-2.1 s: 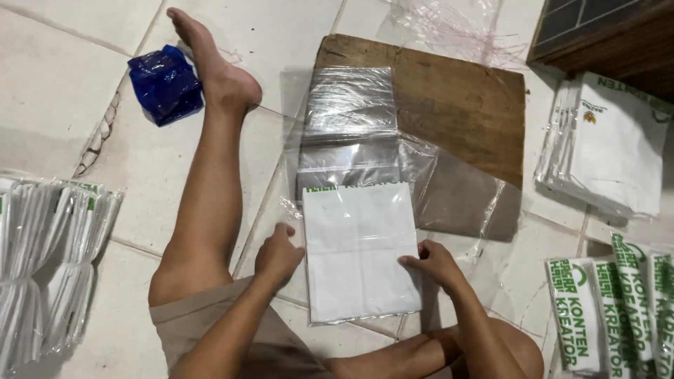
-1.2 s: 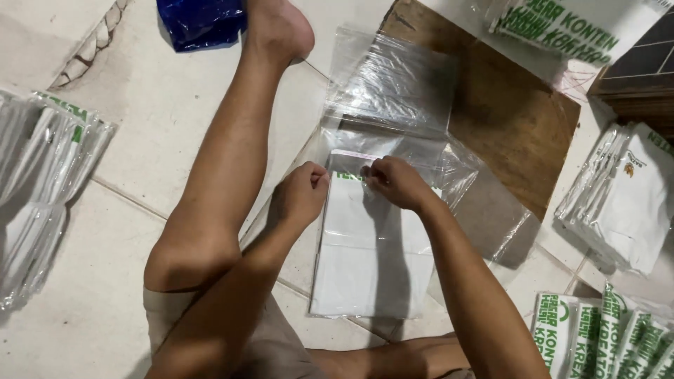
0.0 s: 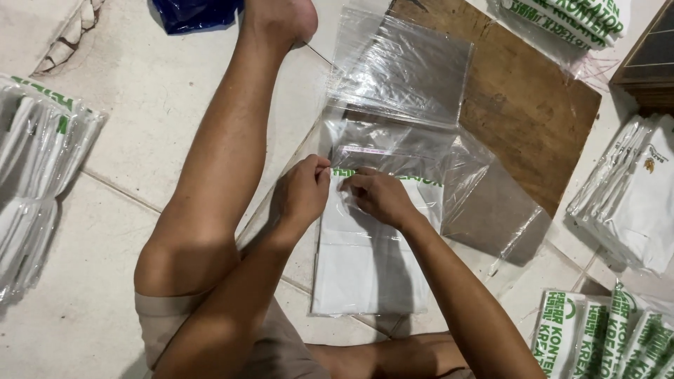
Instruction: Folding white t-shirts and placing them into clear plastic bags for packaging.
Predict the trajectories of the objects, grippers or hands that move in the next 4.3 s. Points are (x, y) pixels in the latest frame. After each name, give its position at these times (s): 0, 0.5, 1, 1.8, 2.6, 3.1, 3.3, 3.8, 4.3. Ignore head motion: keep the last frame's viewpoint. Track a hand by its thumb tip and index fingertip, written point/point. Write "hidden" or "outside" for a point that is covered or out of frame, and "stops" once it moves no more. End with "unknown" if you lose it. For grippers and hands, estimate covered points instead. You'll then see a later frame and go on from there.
left hand: (324, 171)/(327, 168) (325, 173)/(326, 167) (342, 167)/(339, 168) (332, 157)/(334, 158) (331, 158)/(338, 154) (344, 152)/(347, 149) (342, 155)/(347, 151) (337, 154)/(345, 149) (334, 153)/(343, 155)
right hand: (354, 200)/(344, 190) (359, 192)/(360, 191) (516, 209)/(521, 204) (459, 155)/(461, 152) (332, 153)/(343, 150) (479, 150)/(477, 147) (372, 163)/(369, 156) (345, 146)/(349, 147) (560, 321)/(550, 326)

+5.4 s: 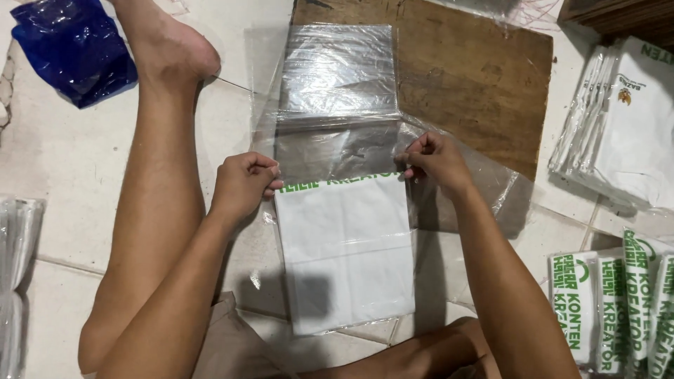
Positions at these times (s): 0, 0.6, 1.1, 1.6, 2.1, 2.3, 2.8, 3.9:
folded white t-shirt in clear bag: (345, 253) (352, 253) (348, 263) (331, 288) (346, 366) (663, 378) outside outside
loose clear plastic bag: (479, 200) (479, 200) (479, 200) (479, 200) (479, 200) (479, 200) (479, 200) (428, 237)
left hand: (275, 171)/(278, 168) (275, 201)/(286, 195) (270, 245)/(273, 207) (272, 248)/(263, 209) (264, 248)/(257, 211) (263, 248)/(255, 208) (263, 246)/(252, 205) (267, 193)/(251, 178)
right hand: (404, 158)/(408, 152) (411, 186)/(402, 179) (462, 220)/(457, 206) (380, 201)/(367, 182) (433, 278)/(435, 256) outside outside (461, 233)/(493, 226)

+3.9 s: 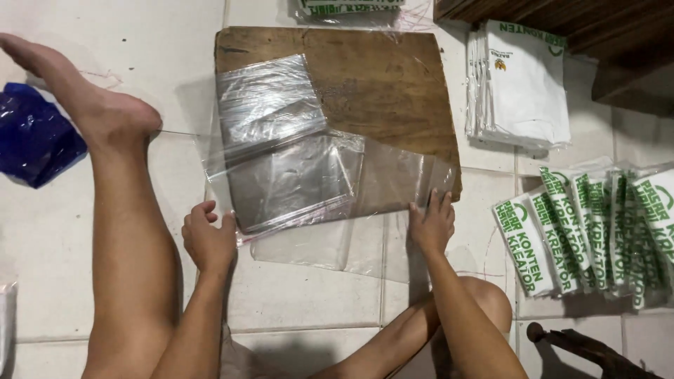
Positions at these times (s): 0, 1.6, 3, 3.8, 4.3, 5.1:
stack of folded white t-shirts: (350, 7) (350, 7) (374, 30) (421, 154) (426, 148) (426, 148)
white t-shirt with green print: outside outside (377, 23) (426, 152) stops
clear plastic bag with adhesive flap: (290, 179) (300, 171) (270, 176) (285, 172) (279, 171) (273, 195)
loose clear plastic bag: (384, 216) hidden hidden hidden (504, 291) (504, 291)
left hand: (230, 213)/(212, 205) (237, 174)/(229, 178) (367, 174)/(353, 139) (257, 218)/(232, 186) (260, 237)/(245, 206) (277, 232)/(258, 205)

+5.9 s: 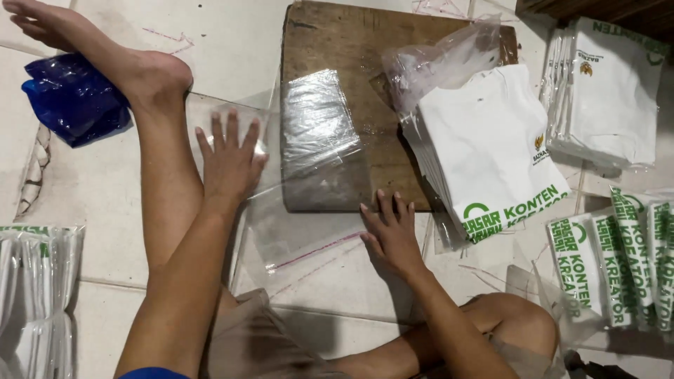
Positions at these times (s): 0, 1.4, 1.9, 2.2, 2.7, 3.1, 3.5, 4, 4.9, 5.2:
white t-shirt with green print: (492, 151) (502, 143) (491, 176) (493, 181) (488, 173) (490, 202) (439, 313) (420, 329) (373, 219) (373, 215)
clear plastic bag with adhesive flap: (311, 205) (311, 205) (311, 205) (311, 205) (311, 205) (314, 194) (313, 200) (309, 200) (293, 211) (293, 201)
left hand: (267, 154)/(257, 123) (465, 200)/(476, 164) (428, 156)/(446, 158) (468, 129)/(462, 117) (487, 114)/(489, 87) (325, 276)/(322, 255) (320, 261)/(319, 263) (304, 258)/(318, 257) (331, 284)/(333, 281) (316, 256)/(316, 258)
right hand: (364, 233)/(365, 204) (489, 227)/(490, 220) (502, 282)/(501, 267) (553, 235)/(546, 237) (492, 164)/(510, 144) (495, 201)/(502, 170) (448, 293)/(459, 272) (423, 309)/(425, 284) (366, 205)/(368, 188) (367, 202)/(372, 185)

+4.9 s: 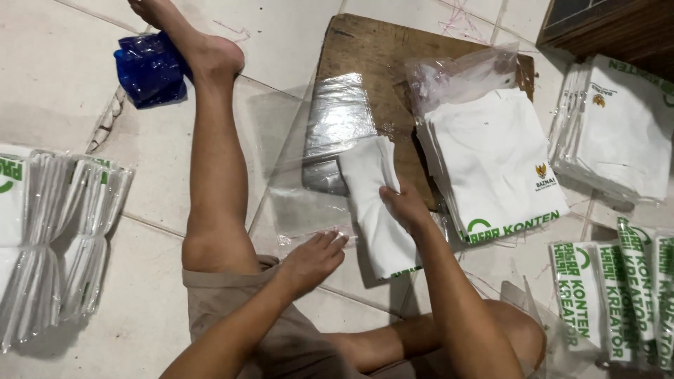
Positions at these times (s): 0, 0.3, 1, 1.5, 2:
white t-shirt with green print: (381, 207) (381, 202) (364, 277) (359, 272) (353, 261)
clear plastic bag with adhesive flap: (311, 189) (312, 179) (346, 160) (346, 187) (335, 190)
left hand: (333, 256)/(336, 253) (325, 228)/(325, 230) (320, 225)/(338, 198) (343, 265)/(344, 236) (335, 240)/(329, 238)
right hand: (376, 189)/(381, 178) (377, 184)/(384, 174) (370, 256)/(377, 231) (366, 245)/(369, 229) (356, 247)/(357, 231)

